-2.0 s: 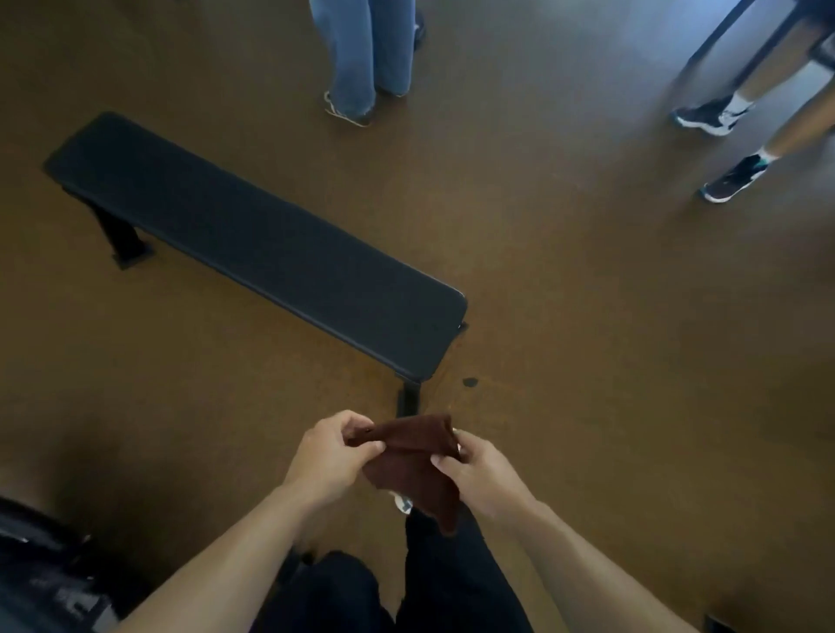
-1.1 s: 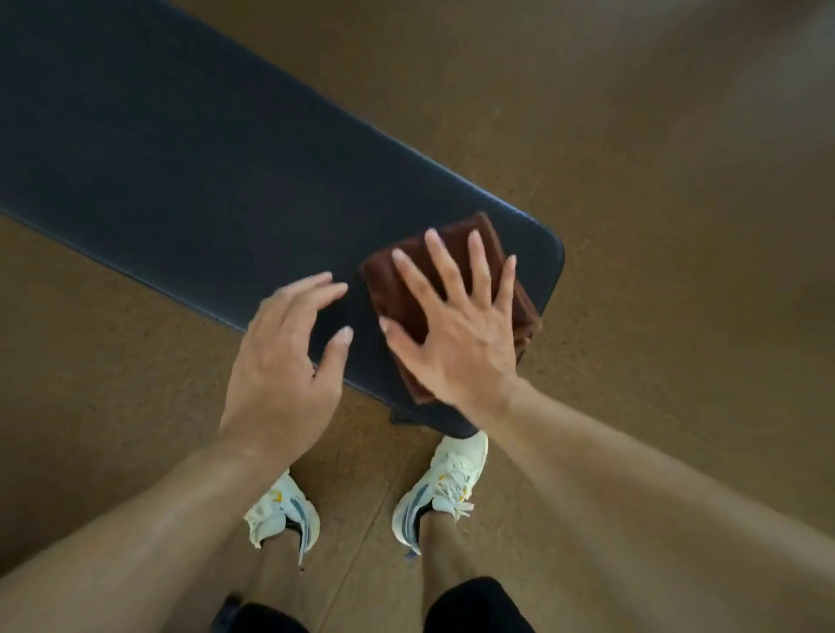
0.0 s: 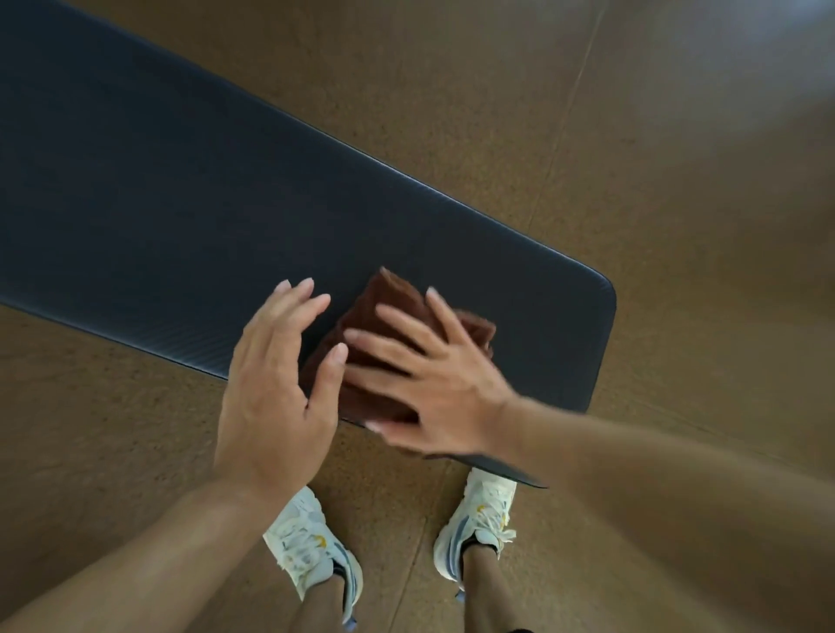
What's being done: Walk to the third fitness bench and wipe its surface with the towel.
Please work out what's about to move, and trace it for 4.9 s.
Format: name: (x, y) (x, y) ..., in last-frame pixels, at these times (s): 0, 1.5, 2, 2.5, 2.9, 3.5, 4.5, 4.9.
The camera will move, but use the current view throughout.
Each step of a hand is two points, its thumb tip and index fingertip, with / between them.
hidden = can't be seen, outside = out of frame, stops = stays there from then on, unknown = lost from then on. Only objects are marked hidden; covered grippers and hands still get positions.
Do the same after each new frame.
brown towel: (395, 355) (557, 274) (548, 364) (556, 301) (252, 240) (166, 234) (53, 121) (104, 56)
left hand: (334, 341)/(319, 294) (472, 367)/(499, 215) (470, 375)/(497, 225) (458, 363)/(489, 226) (65, 243)/(93, 130) (46, 139)/(75, 85) outside outside
right hand: (376, 417)/(343, 362) (552, 256)/(577, 235) (507, 363)/(566, 328) (535, 290)/(564, 267) (200, 241)/(231, 181) (85, 248)/(123, 181) (8, 161)/outside (77, 68)/(72, 7)

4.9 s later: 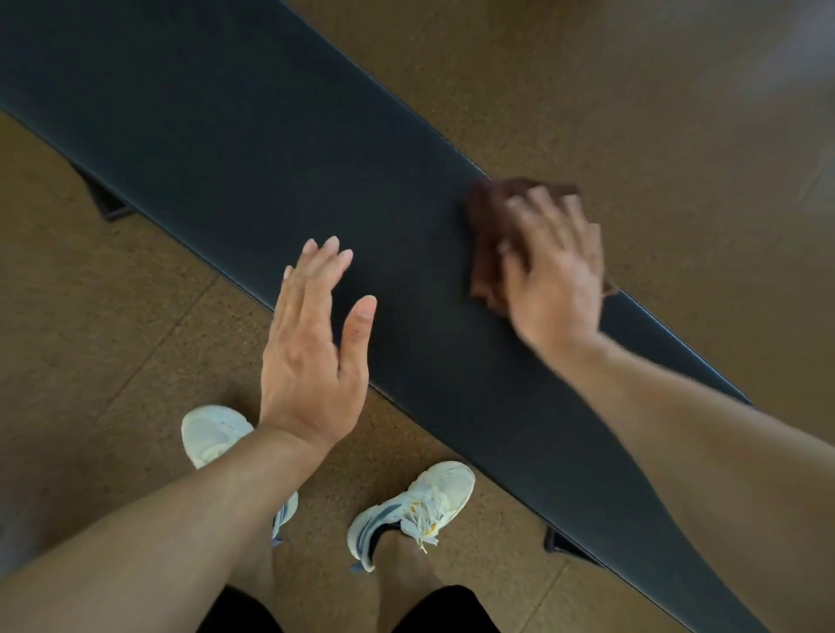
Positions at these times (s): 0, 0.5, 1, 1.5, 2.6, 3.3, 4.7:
brown towel: (528, 243) (370, 320) (419, 172) (383, 115) outside outside outside
left hand: (362, 293)/(344, 251) (290, 281)/(283, 242) (207, 229)/(212, 190) (88, 211)/(97, 171) (7, 98)/(53, 133) (23, 116)/(36, 122) outside
right hand: (507, 249)/(515, 201) (329, 367)/(319, 322) (391, 146)/(432, 119) (367, 74)/(405, 61) outside outside outside

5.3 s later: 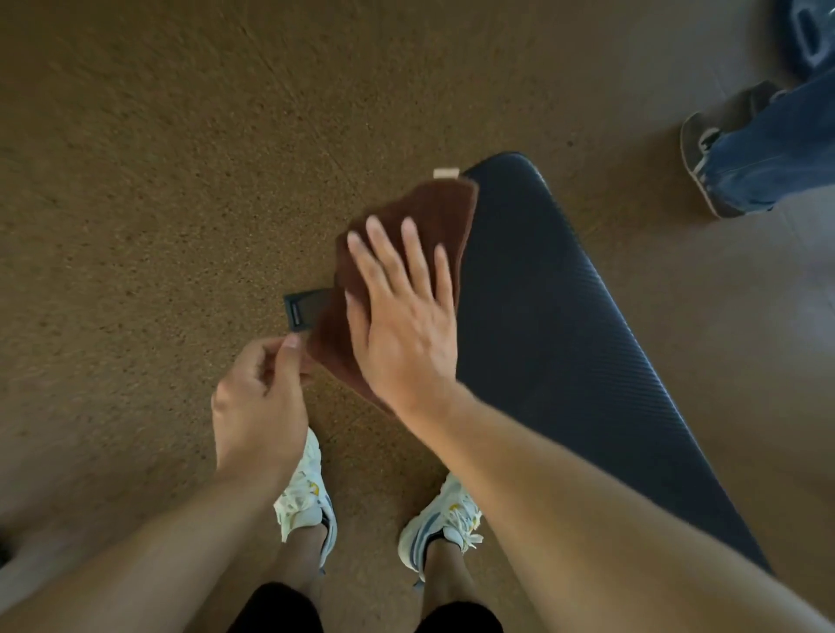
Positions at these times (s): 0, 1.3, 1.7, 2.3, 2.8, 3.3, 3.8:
brown towel: (394, 285) (537, 301) (619, 440) (486, 289) (451, 215) (408, 277) (420, 379)
left hand: (286, 333)/(306, 345) (520, 372)/(524, 288) (613, 524)/(603, 455) (404, 369)/(347, 312) (287, 412)/(247, 351) (388, 407)/(345, 326) (386, 429)/(366, 350)
right hand: (357, 293)/(361, 236) (536, 295)/(550, 253) (610, 449)/(617, 407) (502, 251)/(524, 214) (469, 171)/(487, 143) (395, 274)/(406, 233) (427, 384)/(417, 346)

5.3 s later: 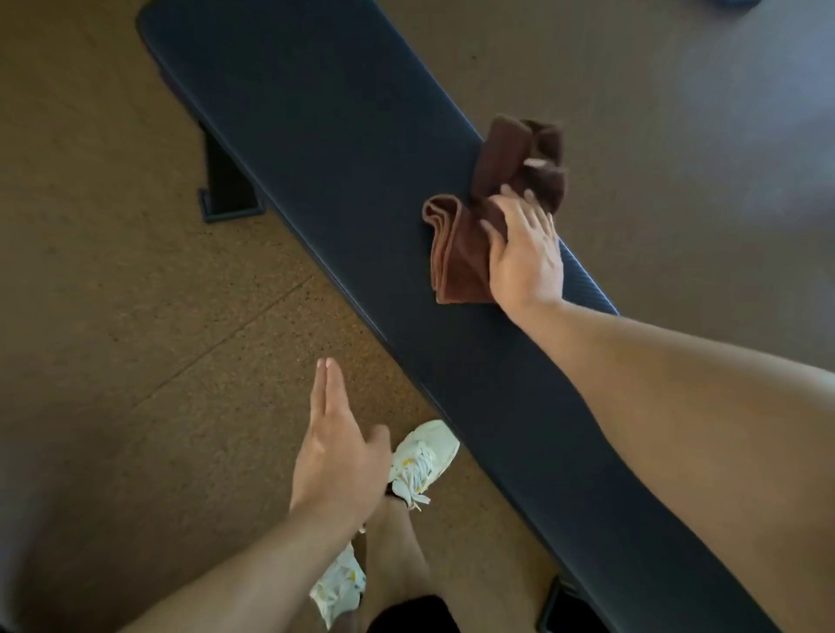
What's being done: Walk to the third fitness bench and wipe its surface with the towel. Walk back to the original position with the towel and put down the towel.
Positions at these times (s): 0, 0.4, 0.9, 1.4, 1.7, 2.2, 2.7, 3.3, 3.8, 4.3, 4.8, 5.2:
brown towel: (493, 215) (442, 340) (507, 452) (573, 500) (699, 467) (634, 616) outside outside outside outside hidden hidden
left hand: (375, 415)/(323, 351) (406, 481)/(357, 402) (494, 547)/(457, 464) (572, 586)/(525, 520) outside/(564, 572) outside outside outside outside outside unknown
right hand: (489, 222)/(491, 203) (449, 349)/(442, 324) (516, 466)/(500, 434) (583, 527)/(572, 500) (708, 484)/(697, 451) outside/(630, 619) outside outside outside outside unknown

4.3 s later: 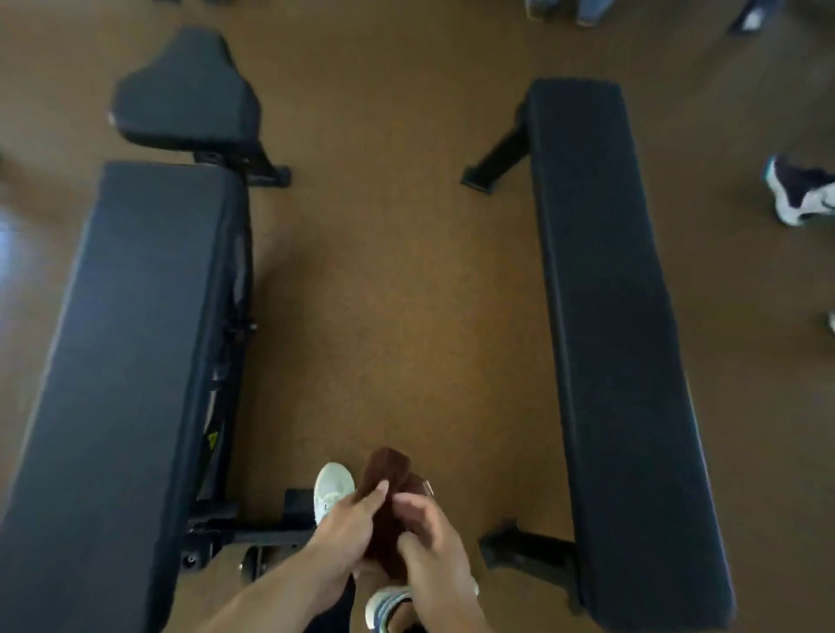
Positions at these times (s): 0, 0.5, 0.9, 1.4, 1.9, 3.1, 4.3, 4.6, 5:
brown towel: (389, 502) (353, 513) (284, 615) outside hidden hidden hidden outside outside
left hand: (393, 482)/(400, 503) (335, 536)/(342, 504) (221, 590)/(235, 581) outside unknown
right hand: (400, 550)/(385, 508) (360, 542)/(366, 499) outside/(287, 576) outside unknown

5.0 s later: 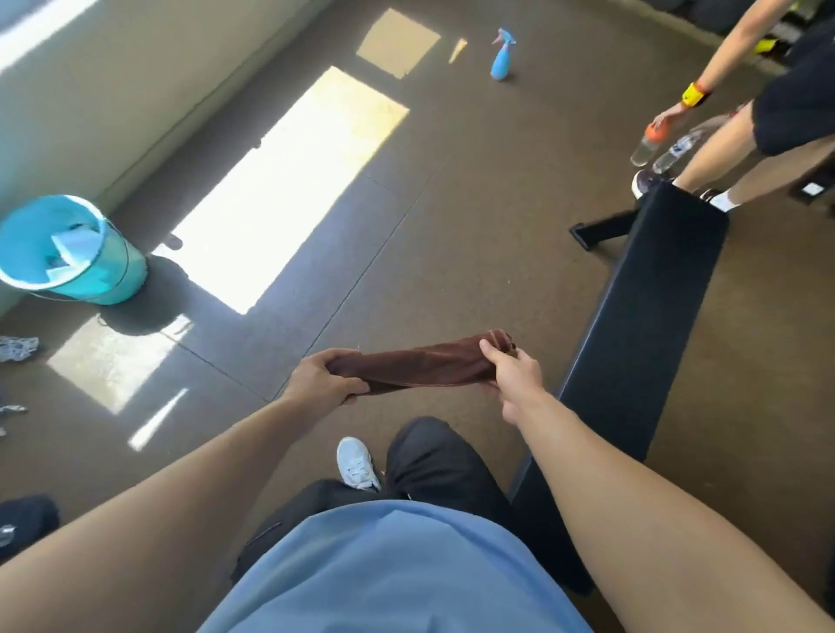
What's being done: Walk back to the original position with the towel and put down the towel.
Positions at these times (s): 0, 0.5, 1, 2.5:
brown towel: (420, 365) (464, 225) (500, 95) outside
left hand: (367, 384)/(363, 359) (413, 210)/(414, 206) (461, 94)/(454, 80) (516, 15)/(514, 16)
right hand: (480, 341)/(503, 344) (512, 216)/(523, 222) (537, 89)/(542, 88) outside

